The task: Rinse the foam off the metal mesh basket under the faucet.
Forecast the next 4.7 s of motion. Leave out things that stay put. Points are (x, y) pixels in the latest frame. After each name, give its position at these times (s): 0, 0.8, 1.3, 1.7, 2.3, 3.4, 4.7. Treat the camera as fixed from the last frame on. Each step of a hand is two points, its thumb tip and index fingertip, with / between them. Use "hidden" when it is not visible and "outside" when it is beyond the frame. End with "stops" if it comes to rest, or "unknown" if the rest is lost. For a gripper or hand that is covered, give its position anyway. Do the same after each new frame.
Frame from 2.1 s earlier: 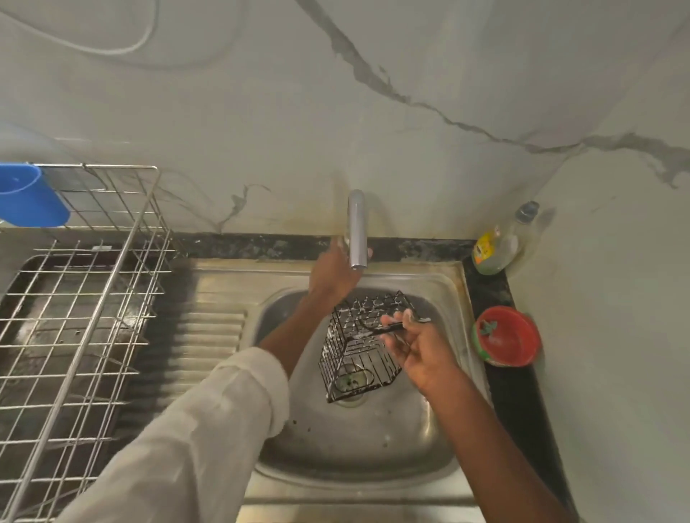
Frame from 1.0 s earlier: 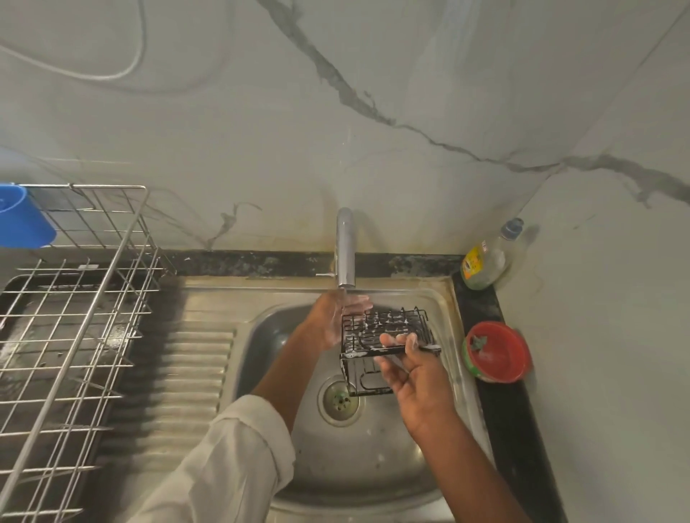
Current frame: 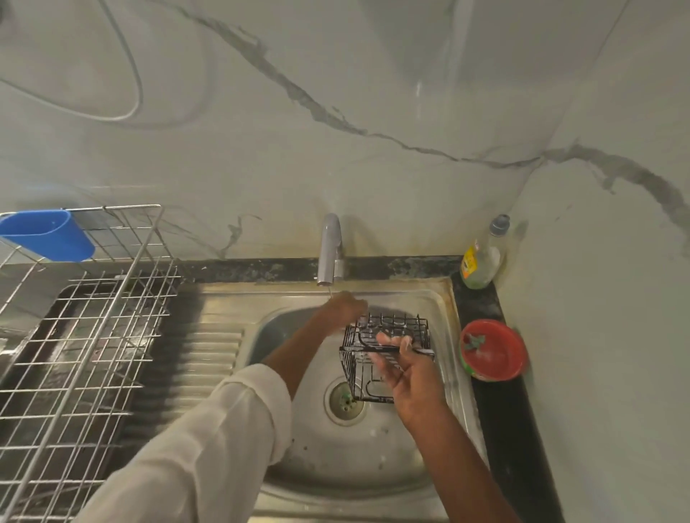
black wire mesh basket: (381, 355) (373, 374) (350, 348) (352, 353) (318, 359) (318, 357) (312, 349)
left hand: (361, 304)/(359, 320) (340, 302)/(336, 302) (324, 312)/(330, 313) (345, 332)/(335, 320) (308, 342)/(295, 328) (306, 338)/(297, 320) (286, 311)/(295, 322)
right hand: (399, 338)/(386, 341) (394, 347)/(384, 350) (367, 337)/(358, 341) (377, 340)/(363, 343) (371, 332)/(371, 334) (334, 307)/(324, 310) (343, 332)/(348, 347)

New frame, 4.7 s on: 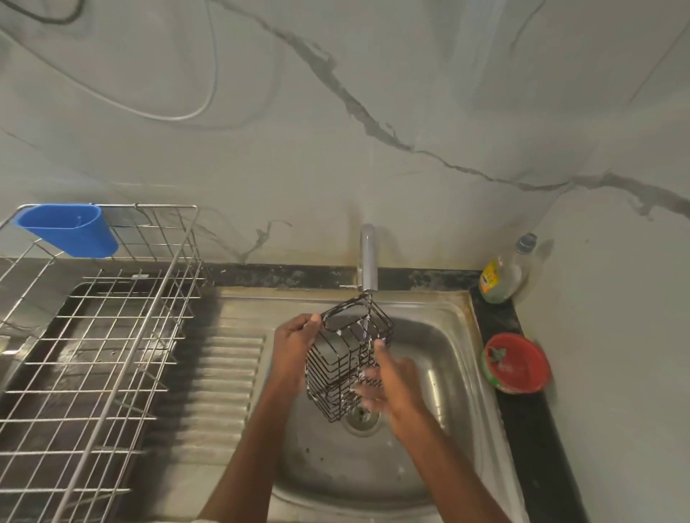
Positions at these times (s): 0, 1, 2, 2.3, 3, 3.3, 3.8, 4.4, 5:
black wire mesh basket: (345, 356) (367, 358) (391, 367) (407, 371) (408, 366) (408, 362) (379, 379) (367, 385) (391, 387)
left hand: (320, 317)/(329, 328) (331, 319)/(336, 318) (354, 325)/(352, 315) (373, 327)/(369, 315) (354, 312)/(373, 318) (354, 324)/(366, 333) (343, 359)/(356, 374) (323, 359)/(322, 360) (349, 350)/(353, 358)
right hand: (378, 340)/(379, 355) (372, 323)/(388, 350) (404, 333)/(442, 331) (429, 345)/(461, 339) (438, 340)/(467, 337) (442, 346)/(468, 337) (412, 393)/(424, 344) (407, 345)/(380, 367) (432, 352)/(417, 360)

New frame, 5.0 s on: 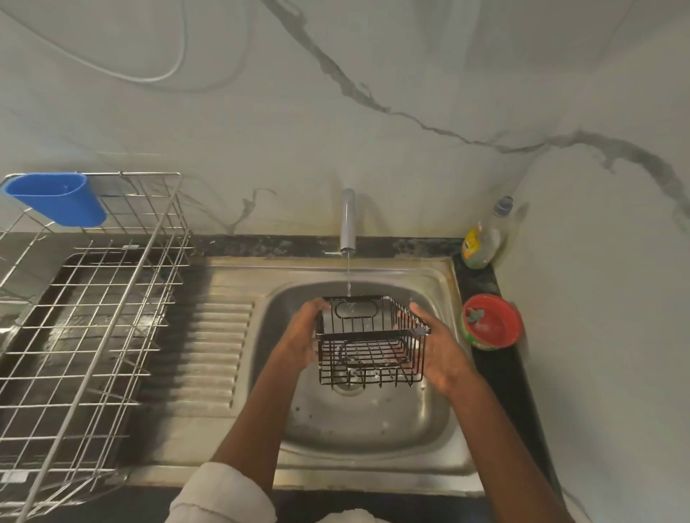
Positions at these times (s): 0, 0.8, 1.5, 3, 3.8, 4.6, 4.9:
black wire mesh basket: (370, 341) (383, 336) (390, 309) (363, 311) (355, 319) (350, 311) (344, 305)
left hand: (331, 308)/(335, 316) (341, 288)/(366, 305) (350, 258)/(374, 272) (325, 241)/(359, 271) (330, 273)/(334, 287) (309, 287)/(317, 295) (305, 283)/(313, 289)
right hand: (407, 306)/(396, 317) (397, 341)/(425, 302) (380, 351)/(418, 295) (346, 364)/(388, 316) (368, 362)/(385, 307) (382, 323)/(385, 265) (377, 319)/(377, 263)

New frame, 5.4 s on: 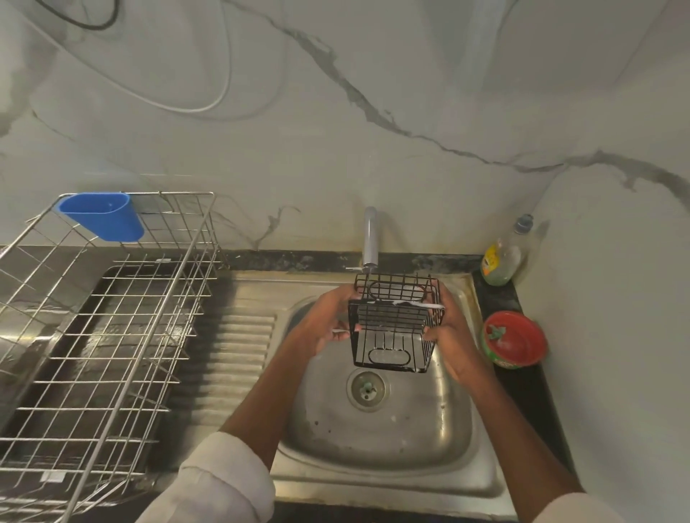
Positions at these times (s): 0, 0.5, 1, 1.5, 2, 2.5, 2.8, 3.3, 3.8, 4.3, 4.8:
black wire mesh basket: (395, 320) (352, 324) (343, 326) (341, 349) (364, 345) (330, 325) (325, 305) (330, 320) (345, 326) (372, 353) (350, 342)
left hand: (357, 294)/(362, 302) (309, 305)/(316, 309) (328, 332)/(316, 318) (334, 338)/(332, 343) (334, 323)/(340, 338) (299, 316)/(318, 326) (305, 312)/(315, 318) (306, 316)/(315, 325) (284, 316)/(313, 328) (306, 332)/(335, 362) (318, 303)/(322, 334)
right hand: (424, 343)/(426, 282) (385, 335)/(378, 277) (353, 290)/(342, 271) (378, 327)/(371, 314) (393, 386)/(403, 393) (369, 362)/(368, 352) (355, 345)/(356, 332) (363, 358)/(362, 351) (394, 350)/(394, 345) (422, 350)/(420, 348) (399, 334)/(393, 340)

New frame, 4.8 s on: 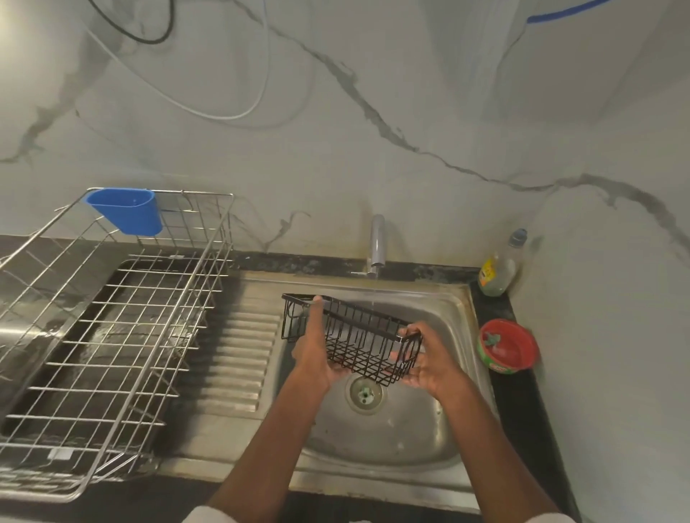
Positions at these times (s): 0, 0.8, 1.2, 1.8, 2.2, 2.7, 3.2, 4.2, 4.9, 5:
black wire mesh basket: (355, 338) (382, 338) (373, 345) (378, 334) (368, 343) (376, 346) (376, 347) (366, 334) (352, 338) (355, 337)
left hand: (329, 296)/(327, 331) (345, 298)/(356, 326) (331, 304)/(345, 339) (337, 298)/(354, 329) (337, 304)/(359, 338) (347, 305)/(361, 346) (341, 308)/(365, 348) (327, 297)/(342, 322) (313, 297)/(329, 324) (319, 296)/(335, 324)
right hand: (401, 332)/(395, 338) (458, 313)/(438, 339) (393, 312)/(377, 332) (395, 305)/(383, 316) (395, 306)/(389, 317) (407, 303)/(406, 308) (406, 303)/(404, 313) (397, 279)/(387, 290) (380, 280)/(373, 286) (383, 280)/(377, 286)

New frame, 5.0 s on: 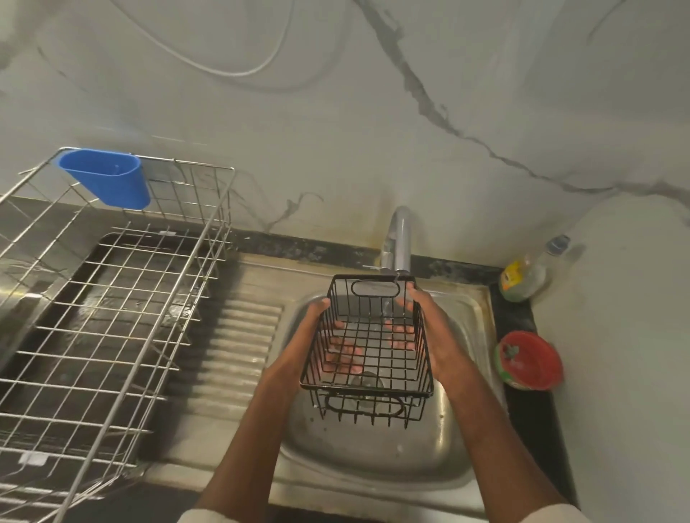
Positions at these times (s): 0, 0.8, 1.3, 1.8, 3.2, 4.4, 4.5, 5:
black wire mesh basket: (369, 348) (413, 335) (421, 329) (399, 344) (400, 344) (396, 336) (398, 333) (380, 333)
left hand: (332, 301)/(345, 327) (391, 303)/(394, 299) (390, 306)/(402, 288) (371, 307)/(375, 291) (383, 302)/(399, 295) (376, 305)/(387, 302) (378, 304)/(388, 298) (351, 301)/(364, 294)
right hand: (407, 288)/(397, 290) (414, 340)/(448, 295) (412, 370)/(452, 329) (384, 375)/(430, 336) (372, 339)/(411, 322) (371, 345)/(406, 337) (375, 338)/(409, 332) (400, 320)/(407, 318)

